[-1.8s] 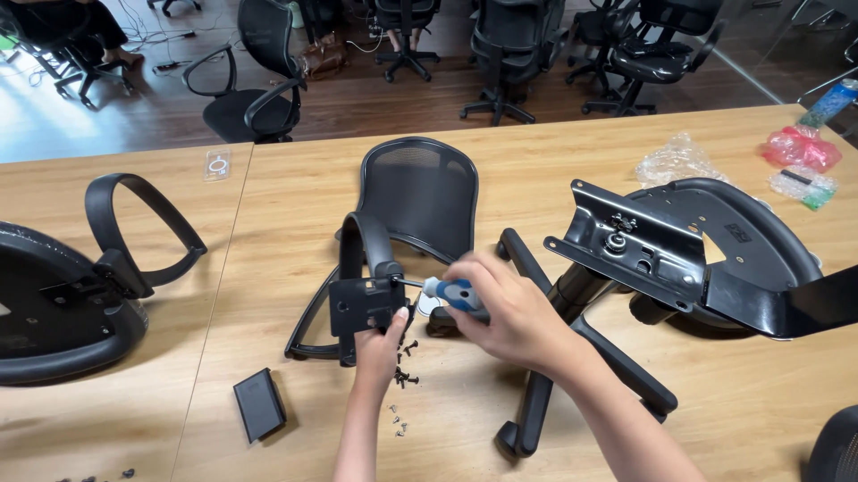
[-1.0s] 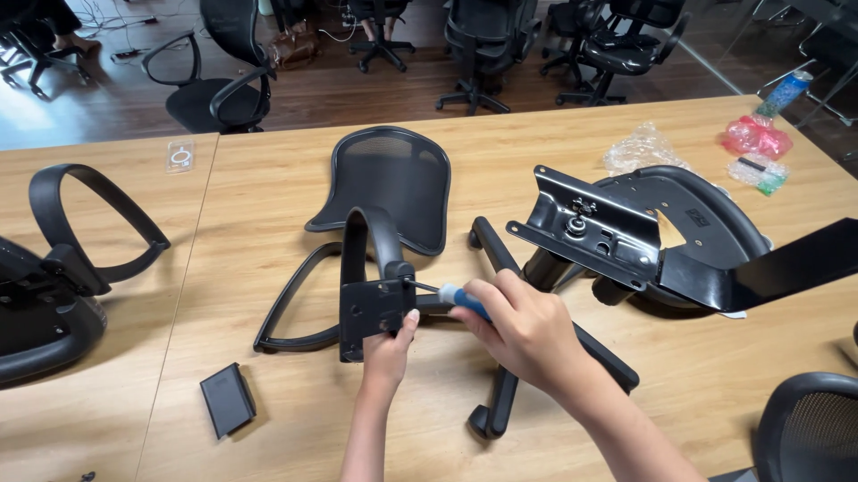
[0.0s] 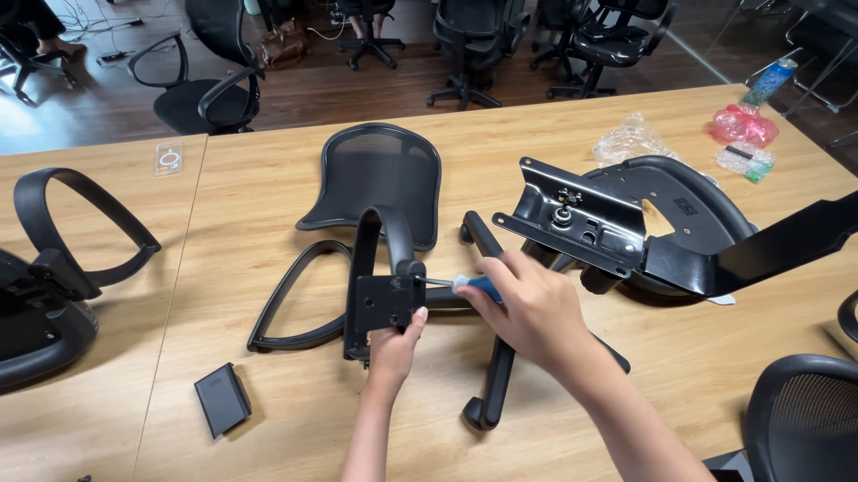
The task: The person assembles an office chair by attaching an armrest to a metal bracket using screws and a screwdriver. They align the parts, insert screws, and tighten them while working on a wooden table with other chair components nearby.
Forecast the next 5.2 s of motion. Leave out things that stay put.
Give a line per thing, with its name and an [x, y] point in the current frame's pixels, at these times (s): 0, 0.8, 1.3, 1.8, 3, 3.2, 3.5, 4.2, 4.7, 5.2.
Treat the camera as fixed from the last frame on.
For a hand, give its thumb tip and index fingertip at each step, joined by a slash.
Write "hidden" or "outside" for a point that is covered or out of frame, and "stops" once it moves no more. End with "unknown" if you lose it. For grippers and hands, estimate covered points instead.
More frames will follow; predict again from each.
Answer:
black loop armrest with metal bracket: [385, 273] [379, 268] [381, 267] [379, 267] [366, 266] [367, 264] [367, 263] [376, 267] stops
left hand: [424, 312]/[418, 308] [417, 302]/[413, 303] [421, 304]/[415, 302] [416, 300]/[412, 304] [410, 298]/[403, 294] [419, 300]/[410, 302] [417, 299]/[407, 297] [420, 305]/[412, 305] [414, 304]/[401, 296] [419, 310]/[407, 302]
right hand: [465, 290]/[482, 269] [466, 299]/[477, 280] [459, 295]/[474, 261] [455, 291]/[472, 278] [463, 305]/[467, 275] [465, 299]/[473, 285] [460, 288]/[474, 276] [474, 306]/[469, 286] [463, 288]/[470, 276] [473, 296]/[496, 290]

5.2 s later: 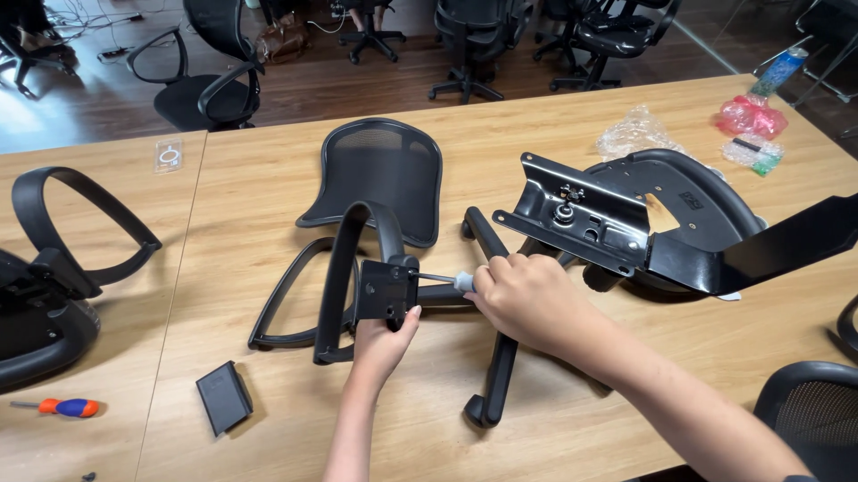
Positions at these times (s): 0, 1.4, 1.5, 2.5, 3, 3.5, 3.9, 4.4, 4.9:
black loop armrest with metal bracket: [373, 265] [392, 245] [396, 245] [404, 256] [401, 252] [409, 252] [406, 254] [405, 264] [401, 257]
blue and grey screwdriver: [461, 281] [443, 283] [443, 280] [446, 274] [442, 273] [445, 273] [444, 273] [440, 278] [438, 269]
left hand: [419, 308]/[407, 300] [414, 307]/[422, 289] [421, 305]/[424, 291] [390, 282]/[366, 297] [379, 271]/[358, 289] [383, 274]/[359, 290] [383, 275]/[359, 289] [315, 297]/[345, 292] [358, 326]/[356, 321]
right hand: [473, 295]/[496, 289] [429, 280]/[418, 281] [425, 279]/[418, 278] [431, 285]/[416, 275] [427, 286]/[411, 277] [430, 285]/[414, 274] [431, 285]/[414, 275] [430, 290]/[413, 284] [430, 279]/[415, 271]

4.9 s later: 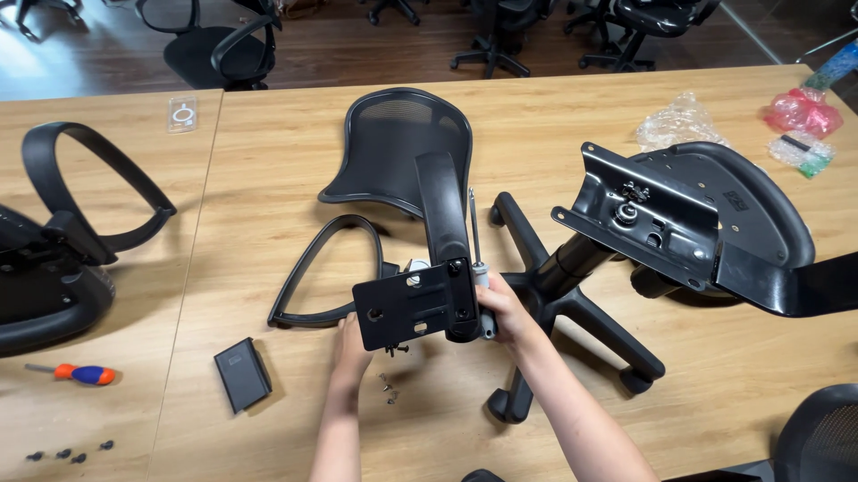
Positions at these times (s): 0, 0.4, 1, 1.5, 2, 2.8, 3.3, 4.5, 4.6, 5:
left hand: [380, 319]/[377, 313] [371, 312]/[360, 300] [363, 341]/[366, 332] [356, 355]/[365, 345] [381, 324]/[385, 324] [352, 339]/[357, 330] [361, 344]/[365, 332] [370, 348]/[383, 332] [371, 344]/[381, 328] [369, 346]/[371, 334]
right hand: [471, 284]/[452, 273] [467, 279]/[450, 274] [461, 283]/[445, 274] [455, 289]/[438, 281] stops

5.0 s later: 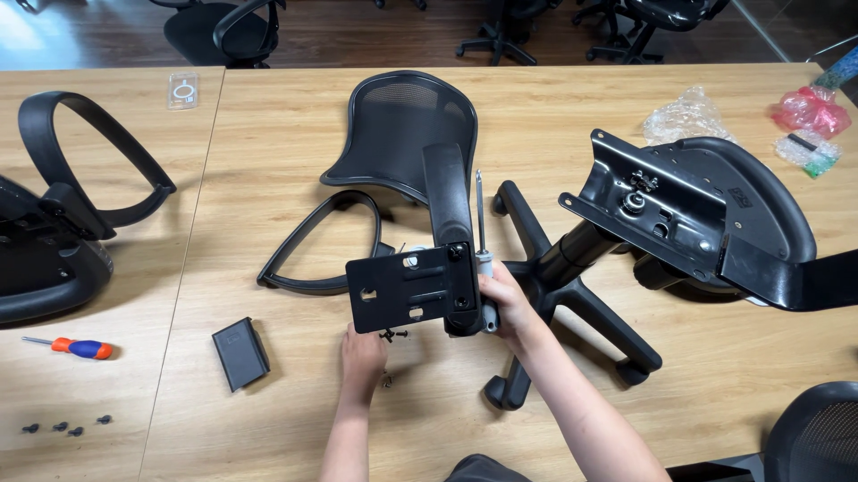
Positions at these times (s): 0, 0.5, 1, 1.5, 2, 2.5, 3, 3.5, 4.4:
black loop armrest with metal bracket: [441, 242] [439, 243] [441, 243] [444, 259] [430, 281] [345, 257] [266, 268] [256, 256] [254, 243]
blue and grey screwdriver: [484, 262] [483, 263] [484, 264] [486, 266] [474, 277] [461, 274] [433, 323] [415, 322] [426, 327]
left hand: [373, 334]/[376, 322] [368, 328]/[361, 317] [361, 332]/[356, 312] [387, 314]/[399, 302] [438, 305]/[430, 274] [364, 295]/[336, 236] [293, 310]/[256, 250] [282, 306]/[254, 242] [281, 292]/[255, 233]
right hand: [472, 275]/[453, 270] [471, 275]/[451, 270] [472, 275]/[454, 268] [470, 275]/[454, 276] [457, 290]/[445, 291] [434, 275]/[439, 291] [418, 336]/[421, 337] [403, 336]/[403, 318] [411, 336]/[407, 328]

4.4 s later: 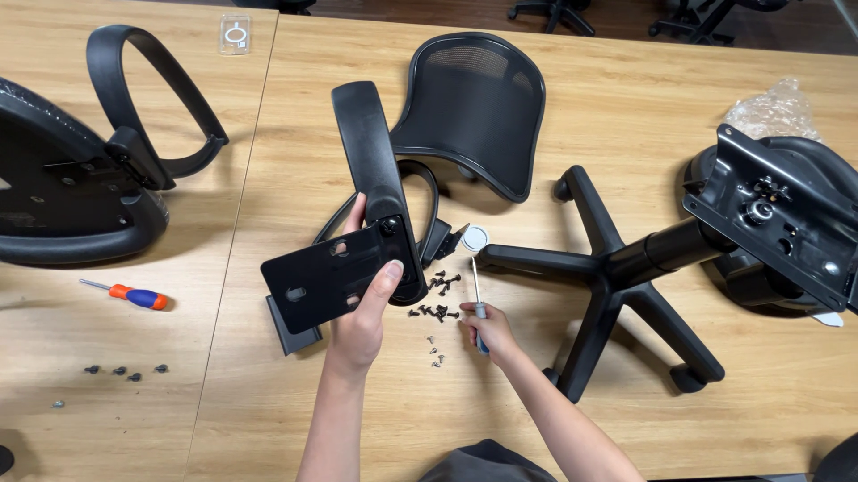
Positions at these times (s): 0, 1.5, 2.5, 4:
black loop armrest with metal bracket: [371, 214] [386, 212] [383, 210] [388, 217]
blue and grey screwdriver: [480, 309] [480, 326] [476, 340] [476, 340]
right hand: [465, 317]/[461, 308] [466, 305]/[477, 304] [457, 298]/[451, 290] [441, 303]/[439, 297]

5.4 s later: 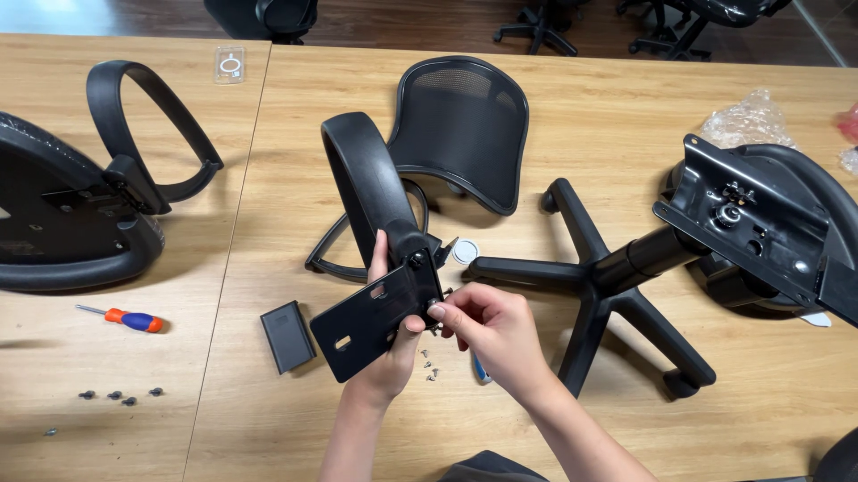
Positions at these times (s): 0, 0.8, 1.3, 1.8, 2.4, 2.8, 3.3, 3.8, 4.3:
black loop armrest with metal bracket: [386, 248] [385, 243] [355, 245] [315, 239] [269, 243] [251, 232] [247, 248] [258, 267] [256, 279]
black loop armrest with metal bracket: [349, 238] [349, 238] [349, 238] [362, 216] [364, 211] [349, 165] [360, 227] [365, 236] [372, 239]
small black screw: [433, 307] [452, 287] hidden hidden hidden hidden hidden hidden hidden
left hand: [422, 323]/[375, 237] [419, 306]/[372, 228] [385, 308]/[339, 234] [340, 306]/[300, 237] [296, 311]/[250, 239] [277, 311]/[233, 235] [274, 330]/[227, 253] [287, 348]/[244, 276] [289, 365]/[239, 284]
right hand: [437, 310]/[440, 318] [457, 294]/[459, 303] [431, 321]/[441, 323] [394, 286]/[402, 273] [396, 272]/[394, 256] [385, 225]/[385, 219] [397, 265]/[387, 260] [404, 266]/[390, 259] [287, 354]/[282, 333]

